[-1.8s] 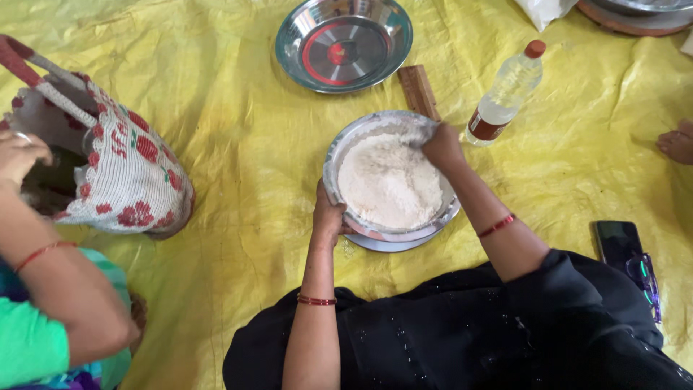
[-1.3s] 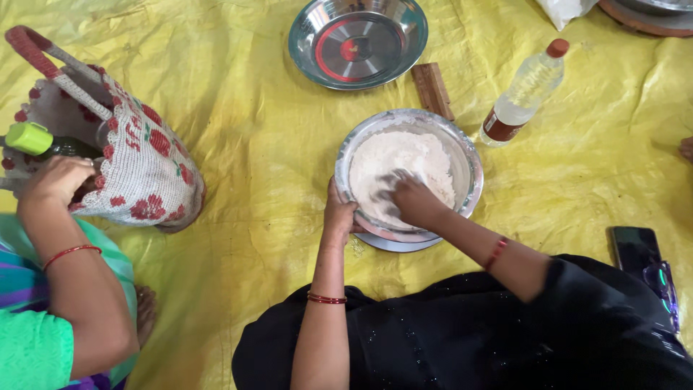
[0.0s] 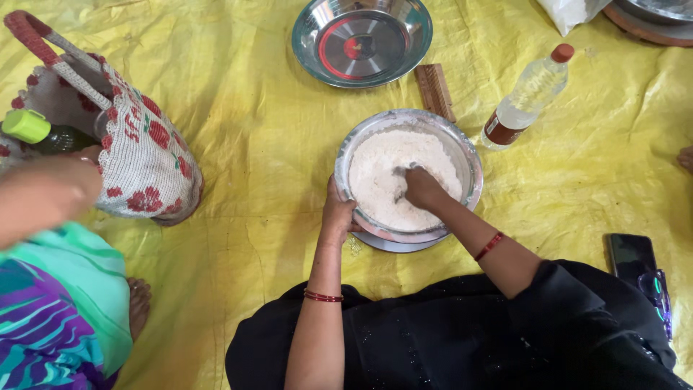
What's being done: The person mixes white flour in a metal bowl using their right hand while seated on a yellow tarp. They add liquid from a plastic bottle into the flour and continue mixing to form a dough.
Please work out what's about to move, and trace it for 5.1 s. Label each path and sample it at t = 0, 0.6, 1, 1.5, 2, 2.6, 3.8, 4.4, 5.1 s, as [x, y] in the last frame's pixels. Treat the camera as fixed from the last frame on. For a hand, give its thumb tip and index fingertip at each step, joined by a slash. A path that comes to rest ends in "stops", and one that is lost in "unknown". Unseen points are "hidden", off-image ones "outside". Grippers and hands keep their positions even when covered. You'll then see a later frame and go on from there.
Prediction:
right hand: [402, 193]/[394, 171] [372, 195]/[381, 163] [420, 168]/[423, 161] [368, 191]/[375, 171] [406, 155]/[422, 169] [385, 191]/[376, 179] [402, 149]/[420, 152] [398, 169]/[389, 161] [378, 191]/[384, 179]

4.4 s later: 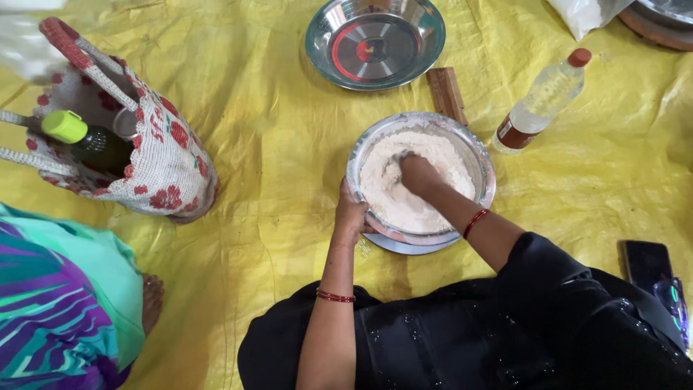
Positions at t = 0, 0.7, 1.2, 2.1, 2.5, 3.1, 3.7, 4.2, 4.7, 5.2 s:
clear plastic bottle with dark red label: [539, 103] [539, 103] [539, 103] [539, 103] [539, 103] [539, 103] [539, 103] [539, 103] [547, 109] [552, 137]
orange-red bottle cap: [579, 57] [579, 57] [579, 57] [579, 57] [579, 57] [579, 57] [579, 57] [579, 57] [588, 51] [595, 93]
left hand: [367, 204]/[346, 173] [366, 203]/[346, 173] [365, 201]/[347, 171] [365, 202]/[348, 172] [367, 203]/[347, 174] [366, 202]/[348, 175] [370, 200]/[353, 177] [502, 143]/[506, 103] [616, 57]/[597, 35] [615, 94]/[599, 87]
right hand: [406, 170]/[397, 162] [386, 192]/[392, 179] [414, 155]/[426, 163] [406, 149]/[427, 168] [377, 178]/[375, 157] [427, 157]/[430, 138] [436, 170]/[435, 153] [439, 191]/[444, 186] [436, 201]/[439, 196] [445, 197]/[446, 192]

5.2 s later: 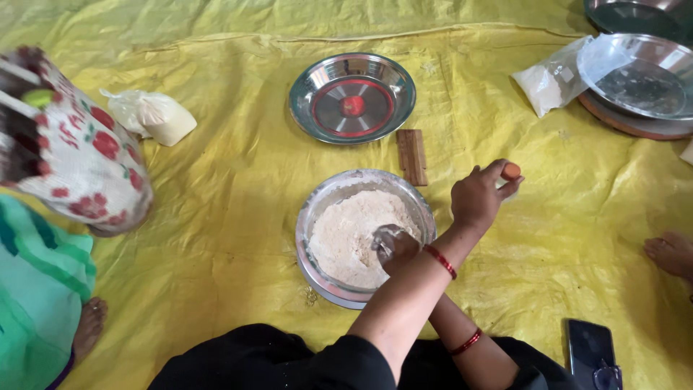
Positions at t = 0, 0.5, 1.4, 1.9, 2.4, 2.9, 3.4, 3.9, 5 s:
clear plastic bottle with dark red label: [484, 206] [430, 251] [340, 353] [350, 362] [353, 365] [348, 376] [353, 356] [345, 357] [424, 339]
orange-red bottle cap: [511, 171] [391, 219] [322, 339] [337, 352] [339, 360] hidden hidden hidden hidden
left hand: [519, 176]/[506, 168] [412, 242]/[392, 210] [324, 357]/[318, 340] [341, 385]/[340, 369] [348, 384]/[339, 372] outside/[339, 386] outside/[316, 366] [346, 366]/[314, 350] [459, 341]/[417, 346]
right hand: [376, 253]/[380, 248] [372, 242]/[375, 233] [387, 282]/[389, 277] [443, 283]/[453, 272] [387, 243]/[397, 242] [358, 282]/[357, 276] [333, 307]/[329, 302] [366, 346]/[359, 308] [400, 364]/[425, 318]

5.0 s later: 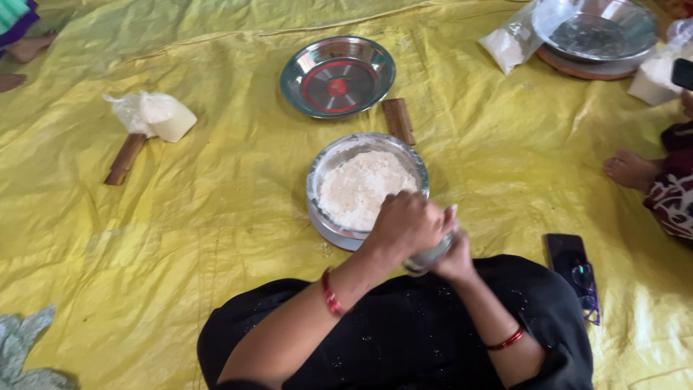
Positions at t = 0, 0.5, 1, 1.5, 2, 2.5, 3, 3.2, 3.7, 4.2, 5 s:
clear plastic bottle with dark red label: [428, 251] [463, 176] [459, 177] [468, 176] [458, 175] [459, 175] [456, 173] [454, 174] [440, 183] [322, 206] [311, 233]
left hand: [452, 210]/[422, 227] [489, 144]/[463, 151] [475, 149]/[452, 149] [478, 135]/[459, 159] [471, 145]/[478, 145] [475, 119]/[456, 125] [284, 181]/[297, 187] [278, 199]/[289, 199] [350, 193]/[369, 191] [324, 233]/[333, 189] [325, 233]/[332, 223]
right hand: [412, 256]/[426, 217] [449, 177]/[470, 155] [445, 182]/[464, 152] [443, 173]/[479, 142] [441, 177]/[468, 152] [438, 178]/[472, 147] [438, 175]/[471, 144] [436, 176]/[469, 145] [422, 193]/[463, 133] [298, 208]/[330, 144] [357, 173]/[352, 169]

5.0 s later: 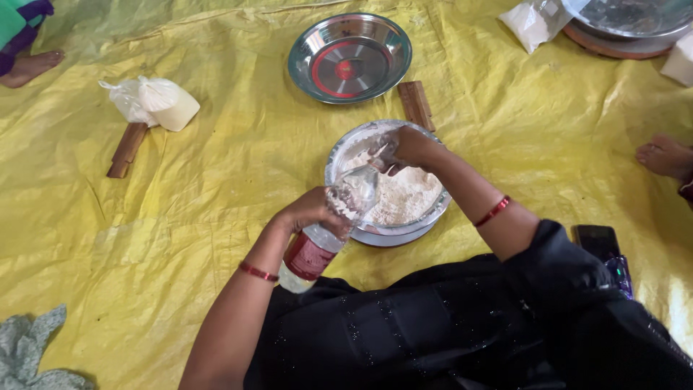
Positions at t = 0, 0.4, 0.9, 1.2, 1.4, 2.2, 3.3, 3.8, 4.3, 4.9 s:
clear plastic bottle with dark red label: [331, 224] [330, 192] [328, 185] [328, 184] [328, 183] [329, 181] [338, 166] [311, 173] [267, 166] [266, 161]
left hand: [347, 225]/[352, 213] [339, 202]/[344, 190] [336, 195]/[339, 186] [334, 194]/[338, 185] [334, 193]/[340, 184] [334, 192]/[336, 184] [341, 178]/[341, 164] [322, 191]/[319, 154] [283, 167]/[258, 152] [285, 166]/[250, 149]
right hand: [380, 160]/[374, 155] [384, 164]/[388, 161] [382, 158]/[387, 160] [389, 162]/[389, 155] [385, 163]/[386, 158] [385, 159]/[388, 155] [388, 147]/[394, 142] [390, 125]/[387, 120] [404, 187]/[403, 161] [341, 161]/[340, 147]

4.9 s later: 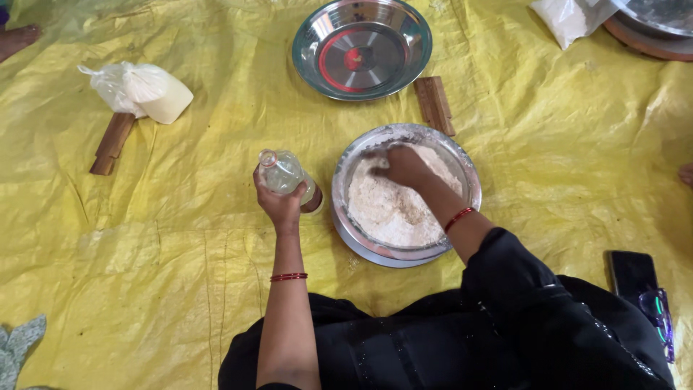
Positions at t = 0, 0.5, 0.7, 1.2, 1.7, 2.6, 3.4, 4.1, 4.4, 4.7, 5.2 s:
left hand: [307, 180]/[268, 161] [309, 181]/[270, 161] [310, 180]/[274, 164] [311, 178]/[269, 170] [275, 191]/[273, 190] [274, 159]/[268, 153] [284, 161]/[279, 154] [347, 217]/[340, 218] [346, 210]/[341, 193] [348, 205]/[344, 184] [346, 201]/[341, 185]
right hand: [368, 175]/[366, 158] [407, 194]/[407, 181] [405, 184]/[402, 175] [373, 185]/[372, 164] [379, 203]/[374, 189] [384, 206]/[378, 193] [403, 154]/[405, 145] [395, 191]/[392, 181] [417, 183]/[409, 183] [385, 160]/[381, 151] [393, 207]/[383, 194]

